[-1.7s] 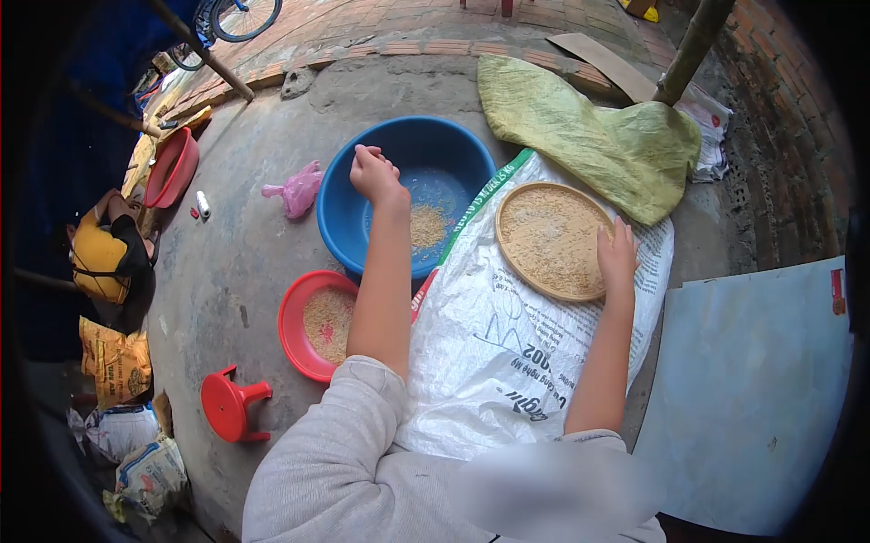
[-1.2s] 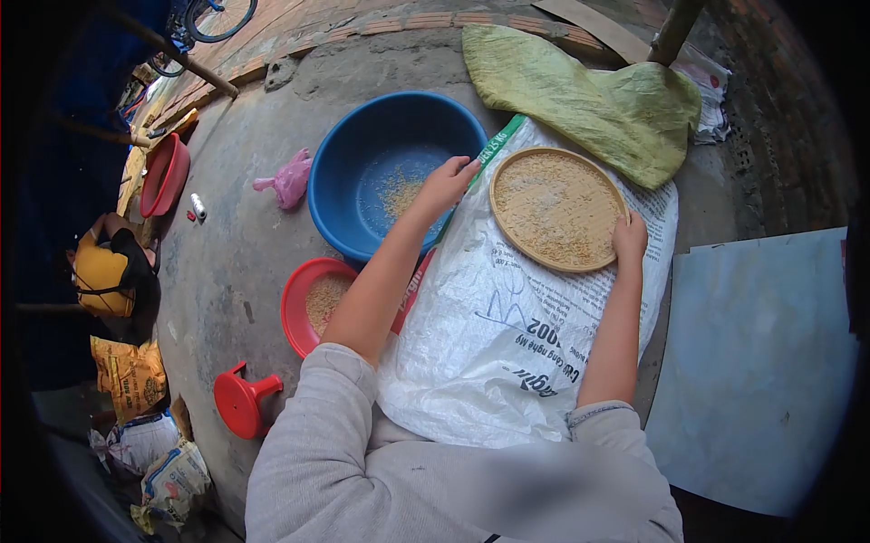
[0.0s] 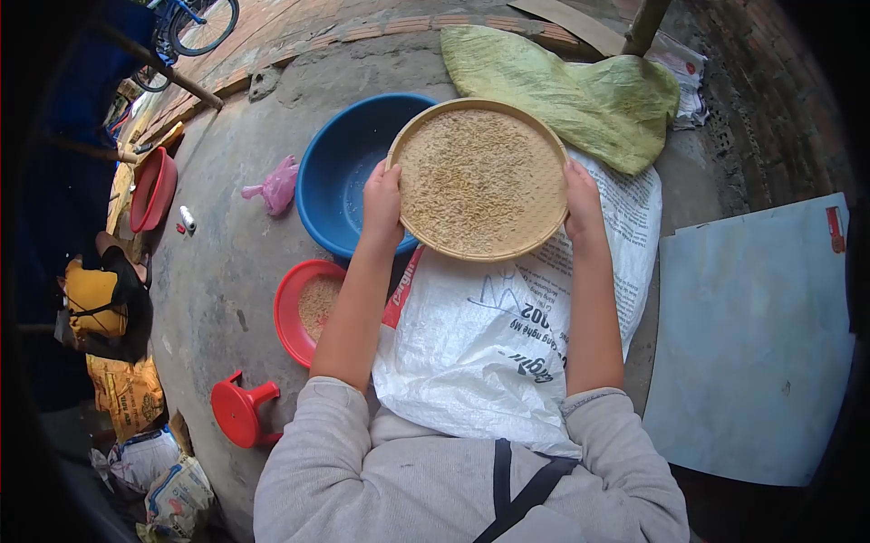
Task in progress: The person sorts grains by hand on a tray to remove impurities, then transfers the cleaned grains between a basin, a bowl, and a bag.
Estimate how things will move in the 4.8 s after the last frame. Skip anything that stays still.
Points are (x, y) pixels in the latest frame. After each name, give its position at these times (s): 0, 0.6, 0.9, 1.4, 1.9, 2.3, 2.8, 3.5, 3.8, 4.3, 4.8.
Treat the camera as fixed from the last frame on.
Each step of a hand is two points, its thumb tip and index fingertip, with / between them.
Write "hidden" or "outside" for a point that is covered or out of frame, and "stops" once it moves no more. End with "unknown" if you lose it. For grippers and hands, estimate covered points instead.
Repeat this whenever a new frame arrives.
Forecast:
round woven tray: (478, 179) (300, 140) (296, 138) (316, 139) (443, 202) (444, 195) (453, 178) (465, 195) (468, 183) (572, 140) (496, 158)
small red plastic bowl: (315, 312) (315, 312) (315, 312) (315, 312) (321, 317) (301, 301) (275, 154) (454, 77) (325, 88) (372, 175) (371, 173)
left hand: (396, 166)/(406, 154) (267, 159)/(250, 144) (259, 164)/(242, 143) (253, 164)/(231, 146) (293, 344)/(277, 364) (311, 344)/(309, 342) (273, 227)/(263, 218) (357, 129)/(307, 98) (302, 156)/(269, 145) (359, 204)/(357, 216) (391, 126)/(398, 112)
right hand: (568, 160)/(552, 152) (465, 228)/(465, 203) (465, 230)/(466, 204) (457, 187)/(464, 162) (496, 199)/(494, 187) (503, 200)/(501, 188) (514, 192)/(514, 178) (536, 181)/(524, 175) (542, 179)/(529, 173) (641, 176)/(645, 161) (600, 159)/(597, 136)

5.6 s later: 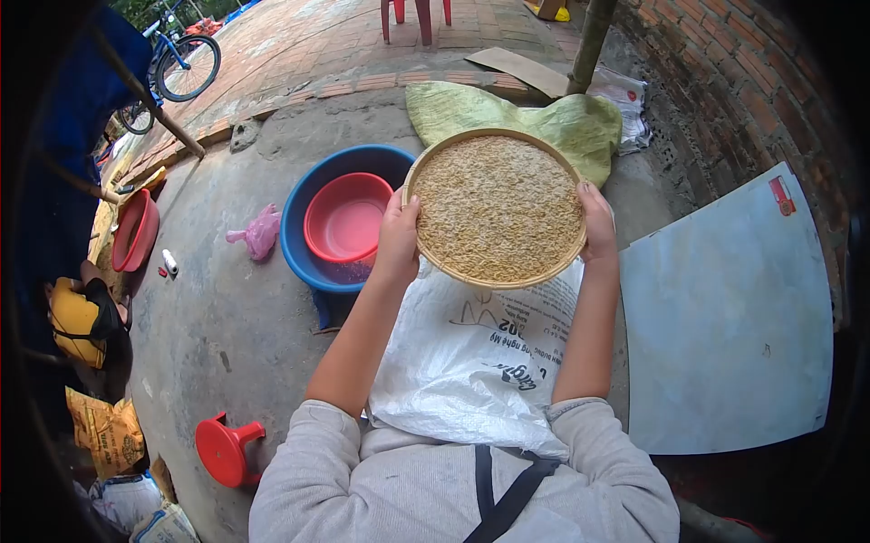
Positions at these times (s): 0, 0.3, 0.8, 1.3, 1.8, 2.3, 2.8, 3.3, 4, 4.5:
round woven tray: (495, 208) (489, 212) (478, 217) (481, 209) (488, 229) (501, 257) stops
left hand: (416, 196)/(422, 183) (414, 200)/(421, 186) (404, 203)/(408, 189) (404, 208)/(406, 191) (421, 216)/(424, 205) (441, 238)/(436, 230) (444, 241)/(434, 227) (480, 178)/(478, 166) (476, 221)/(496, 221) (470, 220)/(484, 216)
right hand: (582, 183)/(567, 173) (575, 189)/(562, 182) (560, 192)/(546, 186) (571, 195)/(558, 183) (566, 212)/(555, 210) (567, 253)/(569, 254) (557, 248)/(566, 233) (472, 262)/(485, 247) (508, 192)/(503, 215) (471, 205)/(479, 224)

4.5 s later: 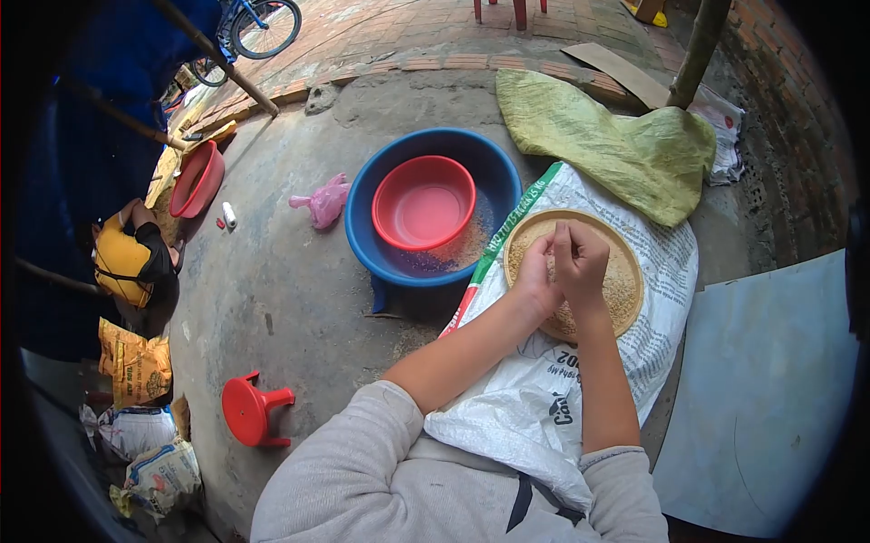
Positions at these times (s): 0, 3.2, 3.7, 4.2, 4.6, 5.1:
left hand: (555, 235)/(571, 234) (332, 107)/(355, 101) (400, 138)/(388, 119) (571, 254)/(584, 260) (556, 246)/(569, 255) (541, 237)/(561, 243)

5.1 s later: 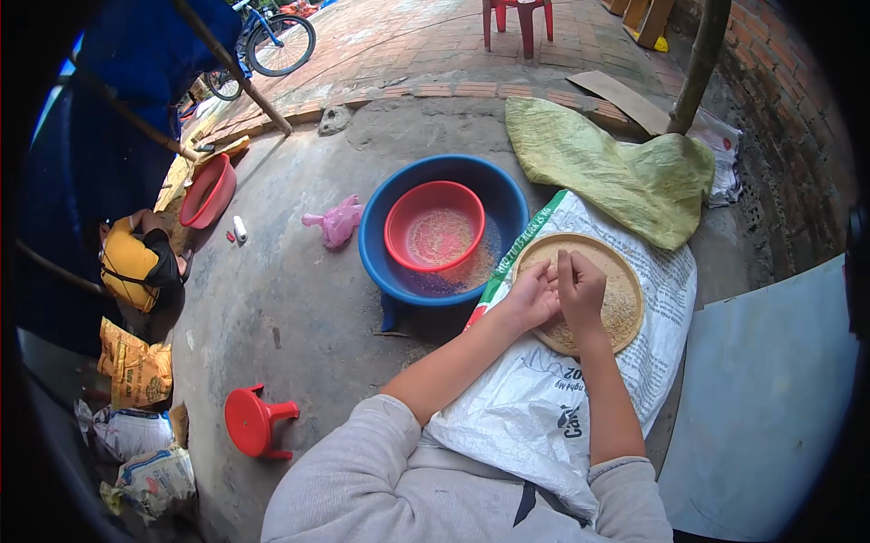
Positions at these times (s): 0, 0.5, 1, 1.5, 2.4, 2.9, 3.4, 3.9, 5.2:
right hand: (565, 251)/(568, 271) (585, 280)/(592, 273) (582, 270)/(587, 266) (592, 292)/(603, 281) (598, 310)/(602, 300) (597, 280)/(599, 270) (583, 282)/(586, 268) (588, 301)/(594, 291) (588, 288)/(594, 268)

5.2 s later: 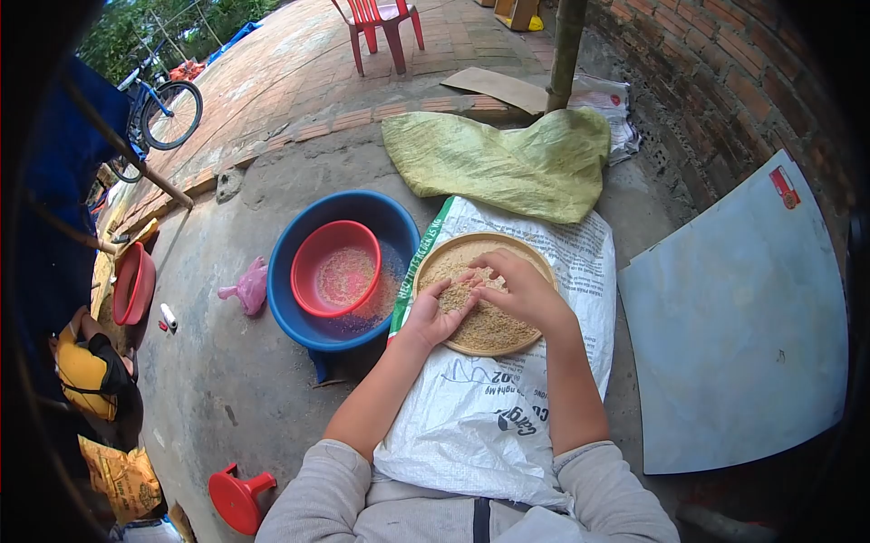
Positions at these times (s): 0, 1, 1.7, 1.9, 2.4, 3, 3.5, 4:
right hand: (481, 293)/(483, 271) (481, 298)/(482, 271) (507, 283)/(513, 253) (503, 311)/(503, 291) (502, 307)/(500, 281) (493, 308)/(486, 285) (495, 325)/(496, 304) (471, 292)/(467, 275)

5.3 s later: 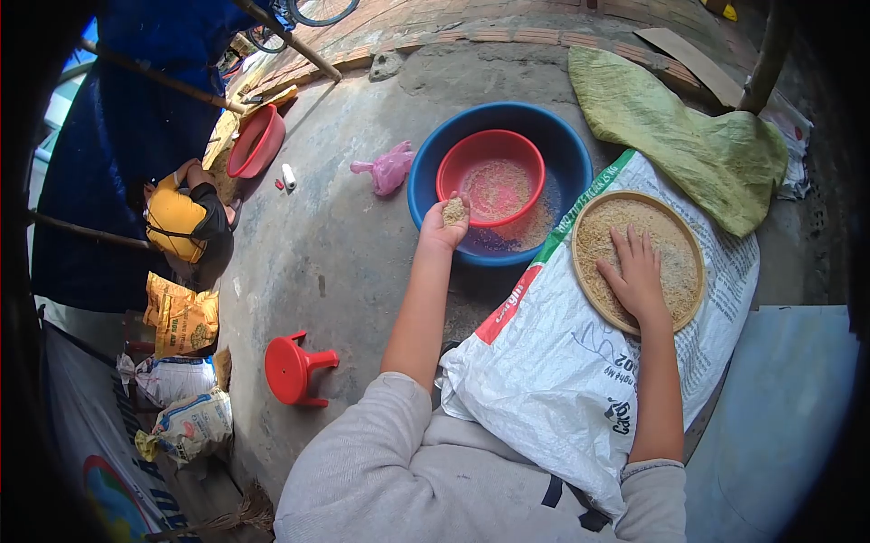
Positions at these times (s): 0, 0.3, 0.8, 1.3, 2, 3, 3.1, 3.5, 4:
left hand: (445, 201)/(453, 192) (448, 152)/(453, 142) (469, 205)/(478, 198) (464, 211)/(475, 204) (452, 201)/(473, 202) (603, 231)/(623, 233) (603, 230)/(625, 231) (603, 230)/(622, 231) (622, 247)/(642, 257)

